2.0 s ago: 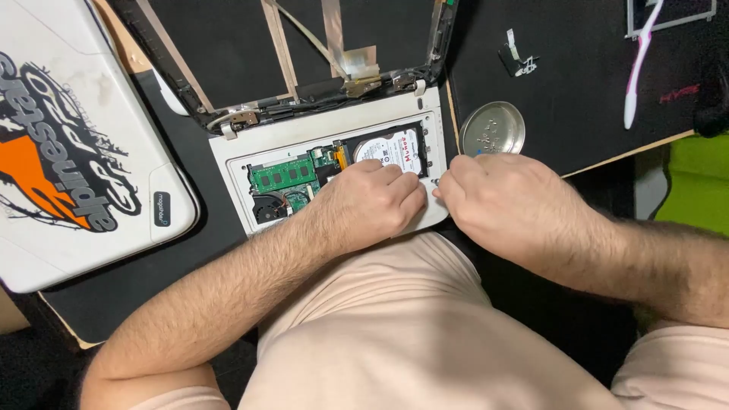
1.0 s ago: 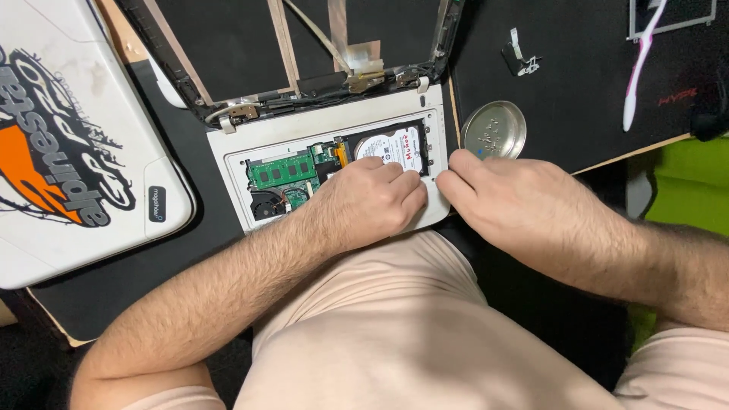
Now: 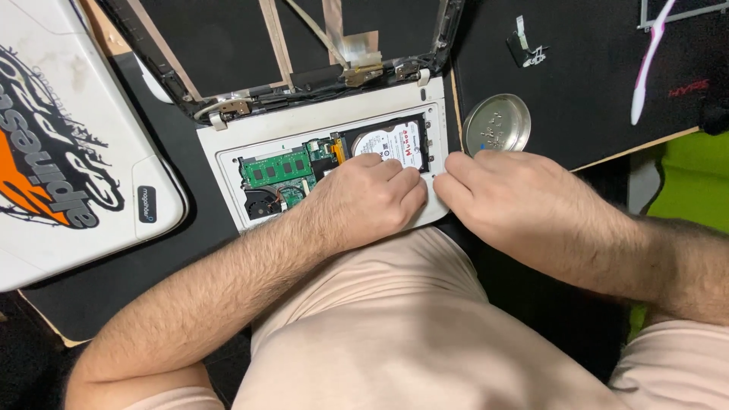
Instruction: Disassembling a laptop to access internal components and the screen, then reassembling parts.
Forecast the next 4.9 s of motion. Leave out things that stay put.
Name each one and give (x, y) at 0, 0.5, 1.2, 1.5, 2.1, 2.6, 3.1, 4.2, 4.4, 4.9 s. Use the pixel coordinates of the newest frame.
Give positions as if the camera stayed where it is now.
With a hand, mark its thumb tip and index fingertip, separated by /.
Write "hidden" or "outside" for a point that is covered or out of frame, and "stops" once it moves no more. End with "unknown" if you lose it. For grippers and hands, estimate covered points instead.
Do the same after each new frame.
orange-handled screwdriver: hidden hidden hidden (467, 177) (545, 88) (554, 98) stops
partly disassembled white laptop: (321, 114) (321, 114) (321, 114) (321, 114) (321, 114) (338, 110) (348, 139) (347, 151) stops
left hand: (413, 181)/(401, 200) (416, 182)/(403, 197) (425, 187)/(405, 194) (429, 189)/(415, 189) (358, 158)/(316, 175) (76, 36)/outside (177, 65)/(201, 105) (221, 30)/outside (222, 34)/outside outside
right hand: (475, 186)/(472, 202) (461, 186)/(471, 187) (465, 182)/(466, 197) (487, 179)/(490, 182) (540, 94)/(544, 78) (493, 35)/outside outside/(495, 33) (331, 21)/outside (329, 22)/outside outside

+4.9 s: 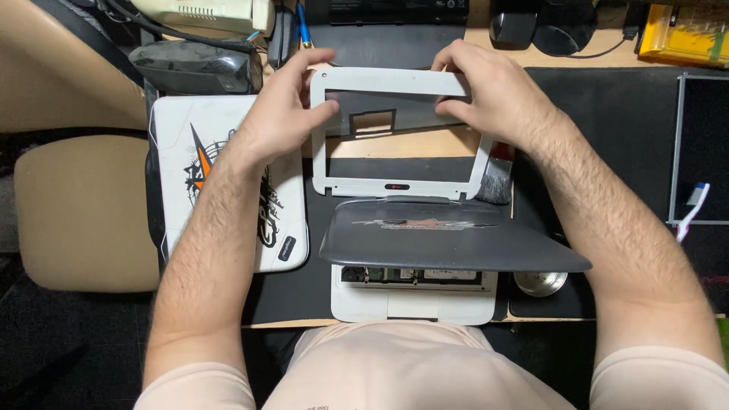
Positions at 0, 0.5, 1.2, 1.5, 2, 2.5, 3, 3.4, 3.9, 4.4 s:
partly disassembled white laptop: (421, 248) (421, 248) (421, 248) (421, 248) (421, 248) (421, 248) (419, 248) (417, 227) (416, 221) (421, 220)
white screen bezel: (399, 132) (331, 114) (205, 194) (219, 211) (234, 216) (231, 205) stops
grey metal cover plate with cutout: (399, 113) (331, 107) (159, 201) (145, 205) (29, 207) (255, 350) (395, 331) (396, 338) (396, 341) (420, 339)
left hand: (334, 104)/(334, 55) (225, 104)/(228, 98) (133, 265)/(143, 228) (94, 266)/(139, 232) (31, 304)/outside (158, 377)/(135, 371) (303, 291)/(325, 214) (310, 175)/(337, 196) (318, 154)/(327, 152) (325, 342)/(349, 334)
right hand: (441, 110)/(441, 78) (461, 78)/(463, 44) (299, 154)/(296, 142) (313, 165)/(304, 160) (314, 170)/(299, 145) outside (440, 332)/(433, 334) (444, 327)/(432, 326) (448, 339)/(435, 324) (462, 333)/(462, 324)

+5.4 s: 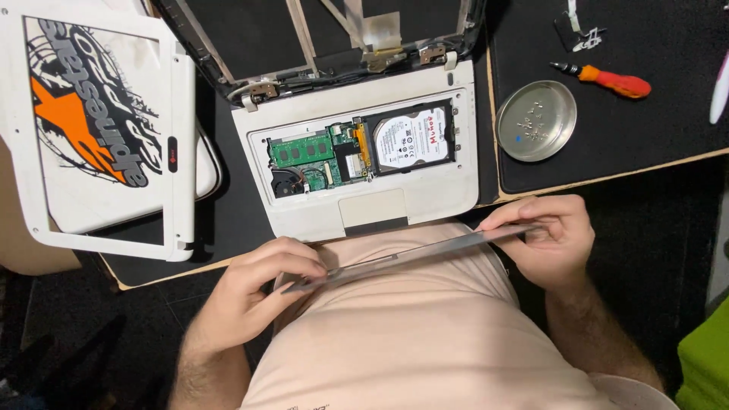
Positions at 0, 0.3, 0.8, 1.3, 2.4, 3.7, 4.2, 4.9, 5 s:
orange-handled screwdriver: (607, 80) (607, 80) (607, 80) (607, 80) (607, 80) (668, 107) (619, 139) stops
grey metal cover plate with cutout: (410, 255) (371, 180) (354, 154) (355, 147) (361, 148) (337, 144) stops
left hand: (310, 283)/(321, 277) (274, 224)/(256, 191) (267, 192)/(236, 144) (271, 182)/(241, 135) (288, 185)/(278, 142) (432, 146)/(453, 137) (445, 144)/(457, 136) stops
right hand: (483, 234)/(528, 215) (453, 196)/(471, 150) (449, 173)/(447, 139) (443, 192)/(444, 168) (426, 228)/(441, 176) (660, 118)/(680, 106) (585, 133)/(621, 125) (574, 128)/(612, 127) (580, 128)/(618, 126)

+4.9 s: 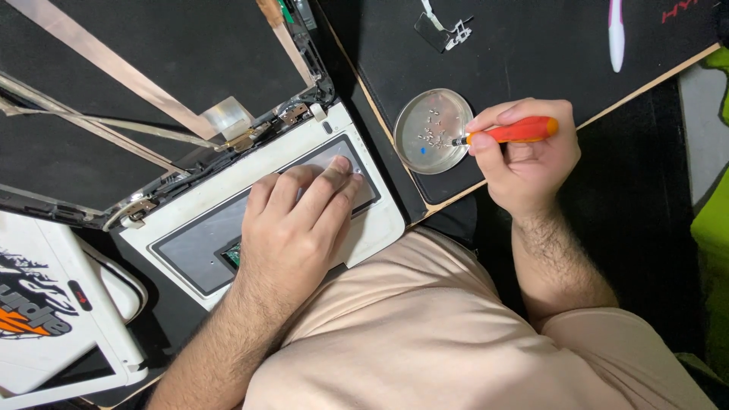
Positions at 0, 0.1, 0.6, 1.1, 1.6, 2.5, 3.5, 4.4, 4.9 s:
orange-handled screwdriver: (508, 132) (512, 132) (516, 132) (432, 183) (410, 194) (398, 175) (348, 201) (350, 190) (345, 198)
left hand: (350, 187)/(358, 177) (349, 189)/(358, 178) (344, 188)/(354, 181) (343, 192)/(346, 188) (340, 194)/(347, 183) (346, 197)/(353, 181) (353, 195)/(347, 191) stops
right hand: (474, 128)/(508, 119) (478, 128)/(514, 117) (480, 126)/(515, 116) (411, 181)/(444, 161) (392, 185)/(419, 178) (373, 172)/(416, 160) (349, 191)/(354, 190) (348, 181)/(362, 175) (344, 191)/(351, 186)

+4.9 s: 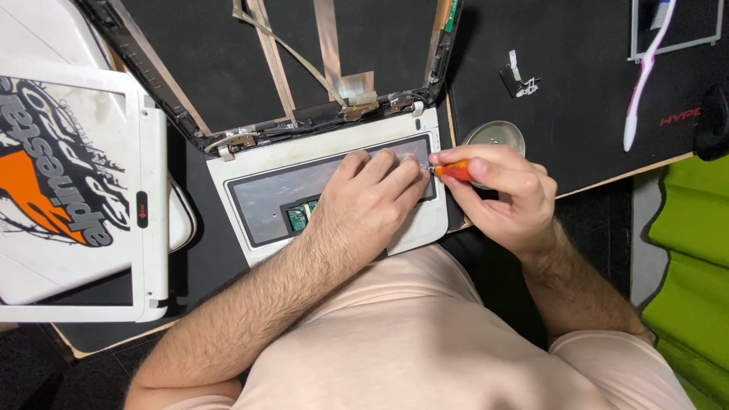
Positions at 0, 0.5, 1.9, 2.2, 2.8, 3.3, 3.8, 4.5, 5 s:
orange-handled screwdriver: (456, 170) (441, 166) (418, 189) (419, 190) (420, 179) (418, 186) (421, 194) (397, 189) (399, 190)
left hand: (419, 185)/(416, 182) (420, 187)/(415, 183) (418, 187)/(412, 185) (419, 186)/(413, 184) (419, 185)/(413, 186) (421, 185)/(415, 183) (419, 184)/(411, 185) (406, 180)/(406, 188) (404, 180)/(406, 190)
right hand: (434, 172)/(463, 161) (439, 163)/(466, 160) (434, 172)/(464, 157) (431, 171)/(459, 163) (434, 172)/(468, 154) (430, 173)/(460, 160) (432, 171)/(460, 168) (466, 169)/(469, 184) (442, 184)/(471, 183)

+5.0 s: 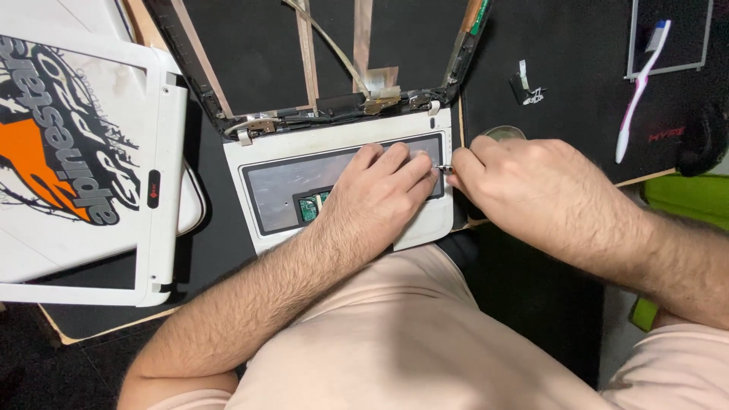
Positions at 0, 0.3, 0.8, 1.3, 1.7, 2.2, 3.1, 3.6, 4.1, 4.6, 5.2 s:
orange-handled screwdriver: (448, 169) (445, 168) (441, 166) (438, 166) (500, 165) (588, 128) (584, 107) stops
round tin lid holding screws: (503, 134) (503, 134) (503, 134) (503, 134) (503, 134) (503, 134) (515, 159) (532, 114) (524, 110) stops
left hand: (418, 174)/(418, 184) (419, 174)/(419, 183) (419, 174)/(419, 184) (418, 171)/(417, 185) (415, 180)/(427, 176) (409, 200)/(425, 191) (345, 255)/(325, 267) (342, 254)/(325, 262) (342, 249)/(325, 259) (339, 252)/(323, 260) (189, 235)/(146, 237)
right hand: (454, 181)/(482, 181) (478, 168)/(487, 186) (475, 179)/(475, 177) (479, 175)/(479, 182) (496, 171)/(494, 162) (577, 123)/(588, 129) (487, 173)/(527, 146) (495, 136)/(552, 110) (530, 125)/(511, 127) (527, 119)/(529, 122) (438, 155)/(441, 160)

